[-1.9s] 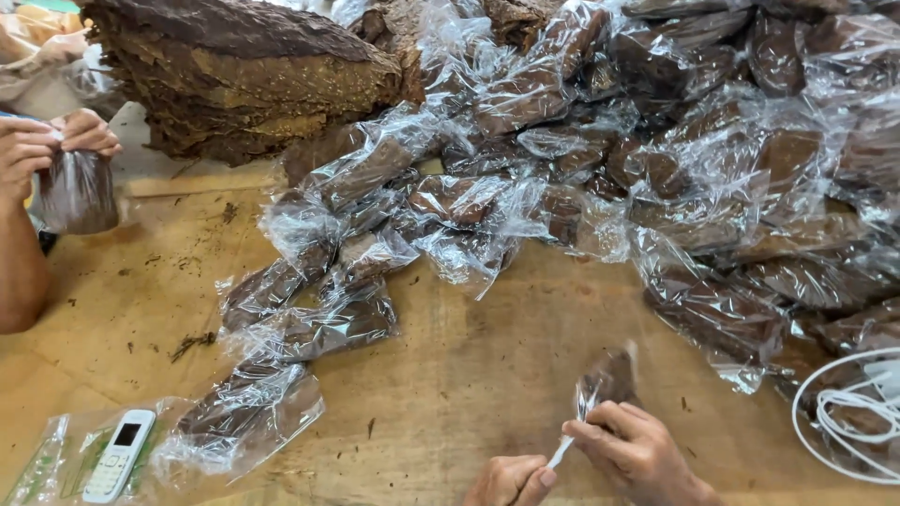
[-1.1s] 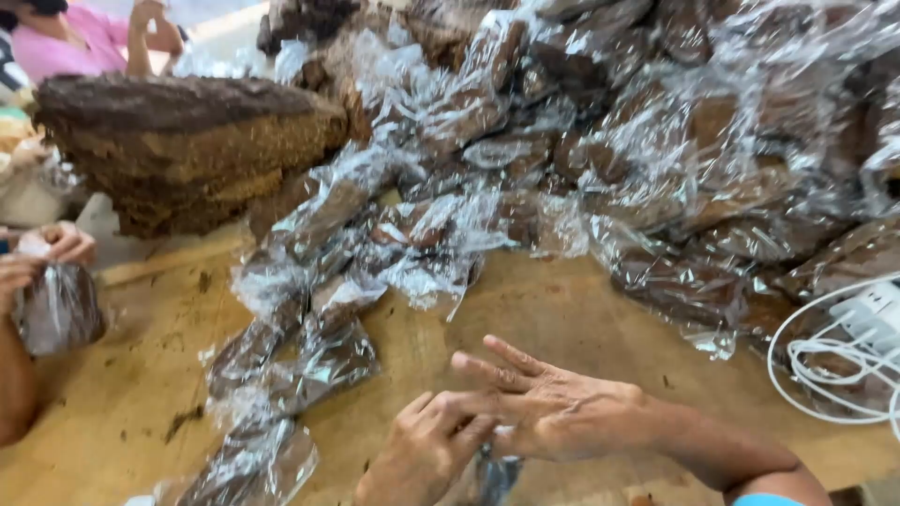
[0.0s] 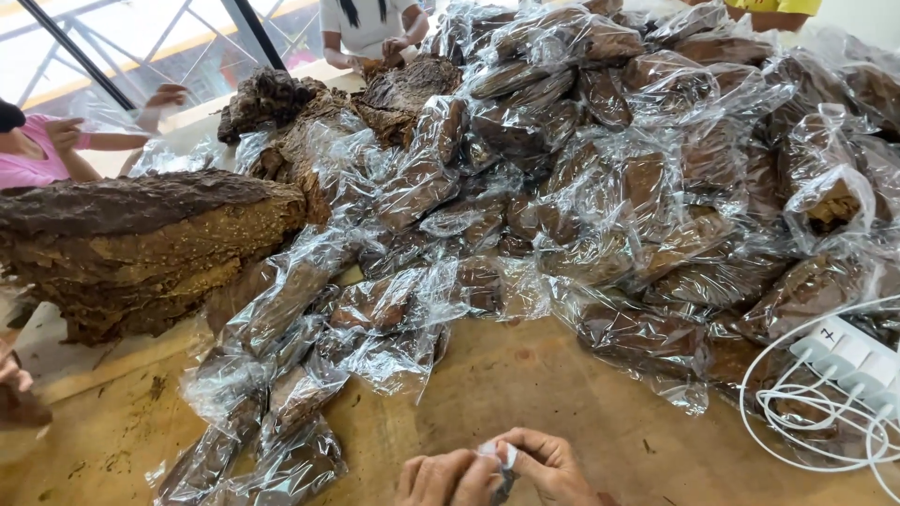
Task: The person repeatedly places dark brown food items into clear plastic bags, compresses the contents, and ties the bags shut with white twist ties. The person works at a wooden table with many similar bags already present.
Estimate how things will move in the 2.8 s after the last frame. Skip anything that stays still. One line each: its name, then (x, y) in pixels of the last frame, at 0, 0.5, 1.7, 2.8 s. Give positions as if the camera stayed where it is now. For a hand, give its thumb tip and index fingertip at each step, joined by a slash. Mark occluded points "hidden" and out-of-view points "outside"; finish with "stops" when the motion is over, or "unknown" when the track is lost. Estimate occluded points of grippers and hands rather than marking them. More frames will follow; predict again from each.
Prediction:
clear bag of dark brown leaves: (499, 478) (479, 463) (497, 485) outside
left hand: (500, 464)/(491, 454) (500, 463)/(494, 467) (497, 473)/(493, 460) outside
right hand: (500, 449)/(488, 453) (516, 454)/(511, 449) (522, 468)/(515, 470) outside

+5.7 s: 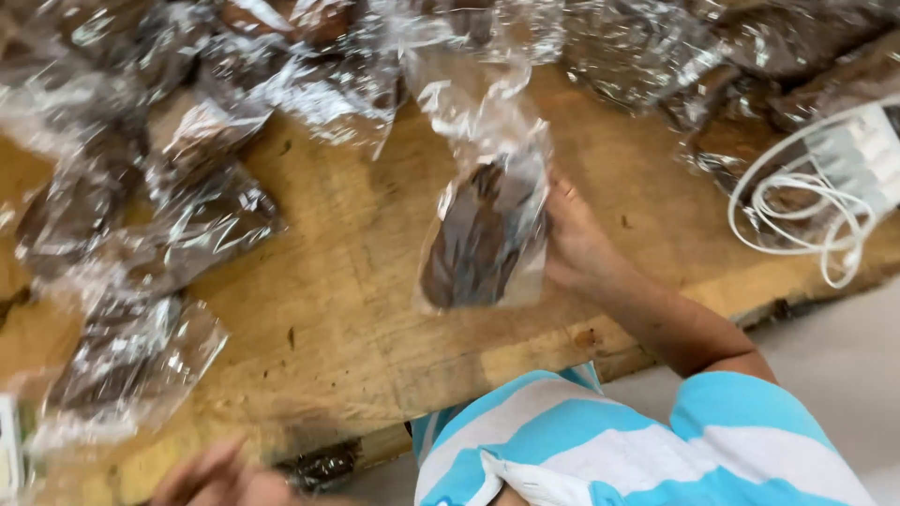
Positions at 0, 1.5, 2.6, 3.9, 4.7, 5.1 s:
clear bag of dark brown leaves: (481, 232) (398, 270) (447, 307) (461, 313) (456, 285) (457, 301)
left hand: (244, 452)/(240, 410) (461, 318)/(404, 249) (457, 340)/(406, 305) (532, 415)/(542, 404) (508, 300)/(500, 251) (483, 288)/(483, 243)
right hand: (534, 183)/(518, 174) (442, 279)/(422, 215) (490, 242)/(454, 238) (499, 404)/(439, 372) (474, 396)/(465, 386) (476, 391)/(481, 385)

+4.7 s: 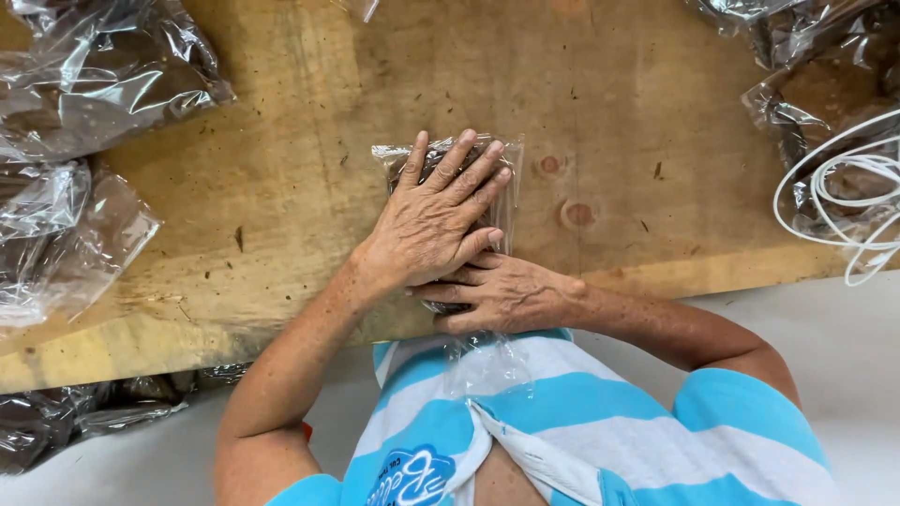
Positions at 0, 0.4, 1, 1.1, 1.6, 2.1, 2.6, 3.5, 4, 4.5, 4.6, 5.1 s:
clear bag of dark brown leaves: (450, 218) (449, 228) (459, 105) (459, 95) (457, 101) (455, 82) (456, 86) (468, 87) (422, 101) (470, 351) (455, 316) (332, 236)
left hand: (504, 237)/(507, 176) (480, 223)/(491, 167) (450, 259)/(484, 209) (417, 232)/(437, 175) (363, 223)/(351, 239) (392, 221)/(409, 181) (387, 213)/(403, 227) (384, 182)/(389, 231) (436, 190)/(447, 214) (477, 240)/(473, 237) (475, 206)/(471, 203) (466, 221)/(483, 194)
right hand: (444, 335)/(436, 322) (448, 333)/(454, 325) (401, 217)/(377, 172) (405, 206)/(367, 169) (403, 232)/(414, 214) (401, 195)/(392, 179) (418, 216)/(401, 207) (406, 196)/(418, 190) (443, 183)/(422, 170) (494, 295)/(510, 276) (483, 243)/(499, 232) (482, 193)/(480, 159)

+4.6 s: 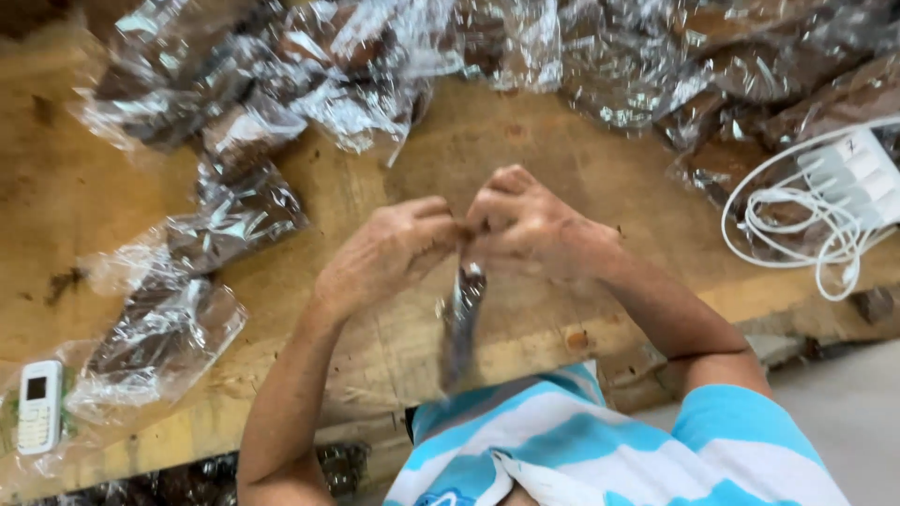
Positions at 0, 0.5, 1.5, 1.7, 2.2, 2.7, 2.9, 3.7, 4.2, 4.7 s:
clear bag of dark brown leaves: (461, 323) (373, 271) (378, 275) (383, 287) (408, 264) (423, 257) (423, 265) hidden hidden hidden
left hand: (464, 244)/(461, 243) (455, 246)/(460, 224) (427, 299)/(427, 298) (433, 304)/(434, 303) (429, 314)/(429, 302) (373, 345)/(371, 335) (368, 356)/(363, 345) unknown
right hand: (469, 261)/(481, 256) (468, 237)/(464, 219) (448, 307)/(445, 303) (460, 320)/(454, 317) (447, 320)/(443, 309) (400, 331)/(387, 306) (409, 326)/(393, 302) (497, 111)/(524, 67) (523, 31)/(538, 63) unknown

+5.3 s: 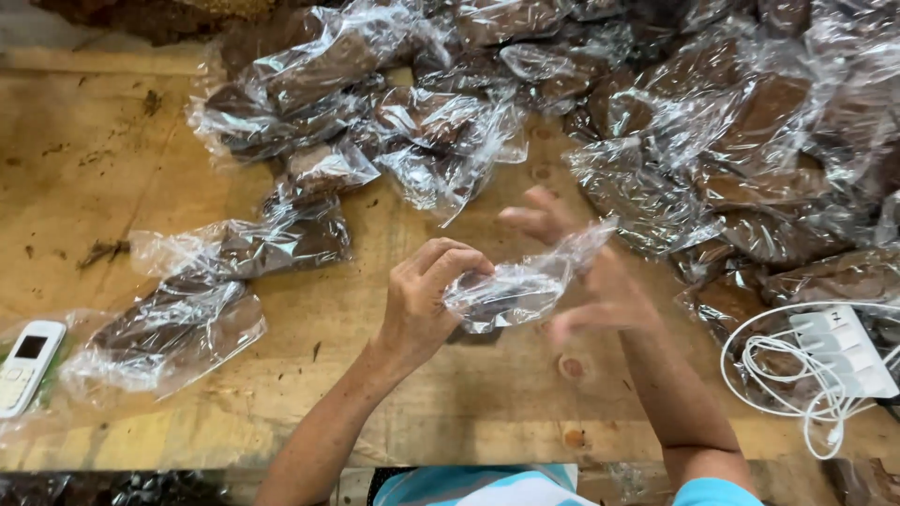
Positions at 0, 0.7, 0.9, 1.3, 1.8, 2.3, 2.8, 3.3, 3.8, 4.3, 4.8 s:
clear bag of dark brown leaves: (506, 295) (468, 329) (466, 318) (467, 343) (461, 346) (494, 316) (506, 330) (505, 339) (499, 336) (502, 337) (515, 326)
left hand: (498, 285)/(494, 275) (493, 446)/(495, 443) (502, 362)/(511, 345) (503, 370)/(505, 327) (487, 350)/(503, 309) (438, 407)/(454, 373) (461, 410)/(447, 401) (483, 436)/(500, 417) (396, 419)/(394, 417) (420, 416)/(412, 439) (436, 415)/(448, 376)
right hand: (565, 325)/(535, 185) (455, 409)/(427, 407) (454, 438)/(434, 434) (452, 435)/(435, 433) (455, 466)/(446, 463) (443, 384)/(428, 388) (433, 406)/(429, 397) (429, 385)/(429, 384) (432, 398)/(434, 398) (453, 415)/(444, 407) (449, 393)/(447, 391)

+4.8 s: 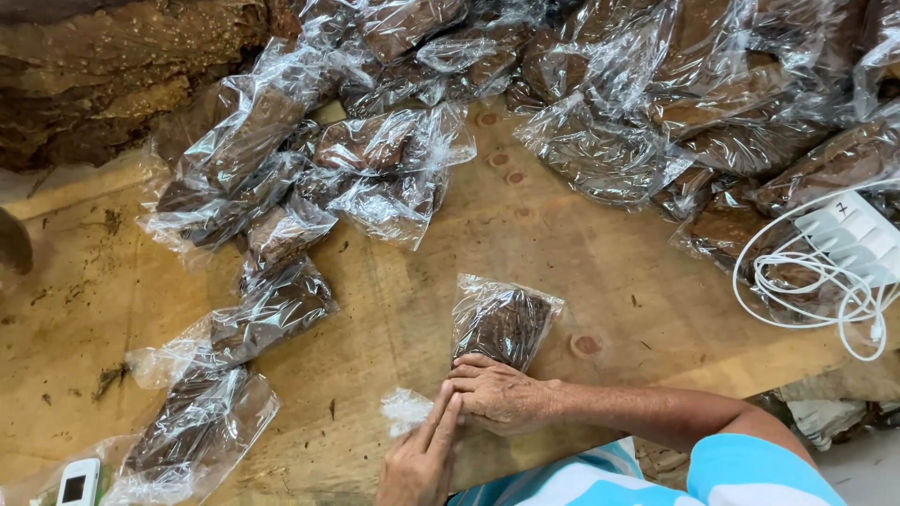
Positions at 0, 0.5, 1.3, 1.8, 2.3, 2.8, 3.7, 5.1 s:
clear bag of dark brown leaves: (501, 329) (500, 329) (506, 332) (508, 332) (511, 330) (518, 332) (516, 331) (457, 454)
left hand: (452, 440)/(451, 399) (439, 434)/(442, 465) (448, 440)/(457, 406) (451, 450)/(452, 481) (444, 447)/(459, 418) (445, 425)/(439, 438) (445, 426)/(429, 448) (492, 387)/(480, 391)
right hand: (454, 418)/(456, 412) (457, 424)/(464, 418) (459, 410)/(474, 421) (459, 428)/(457, 430) (459, 417)/(470, 423) (459, 424)/(461, 423) (454, 423)/(457, 421) (490, 414)/(478, 408)

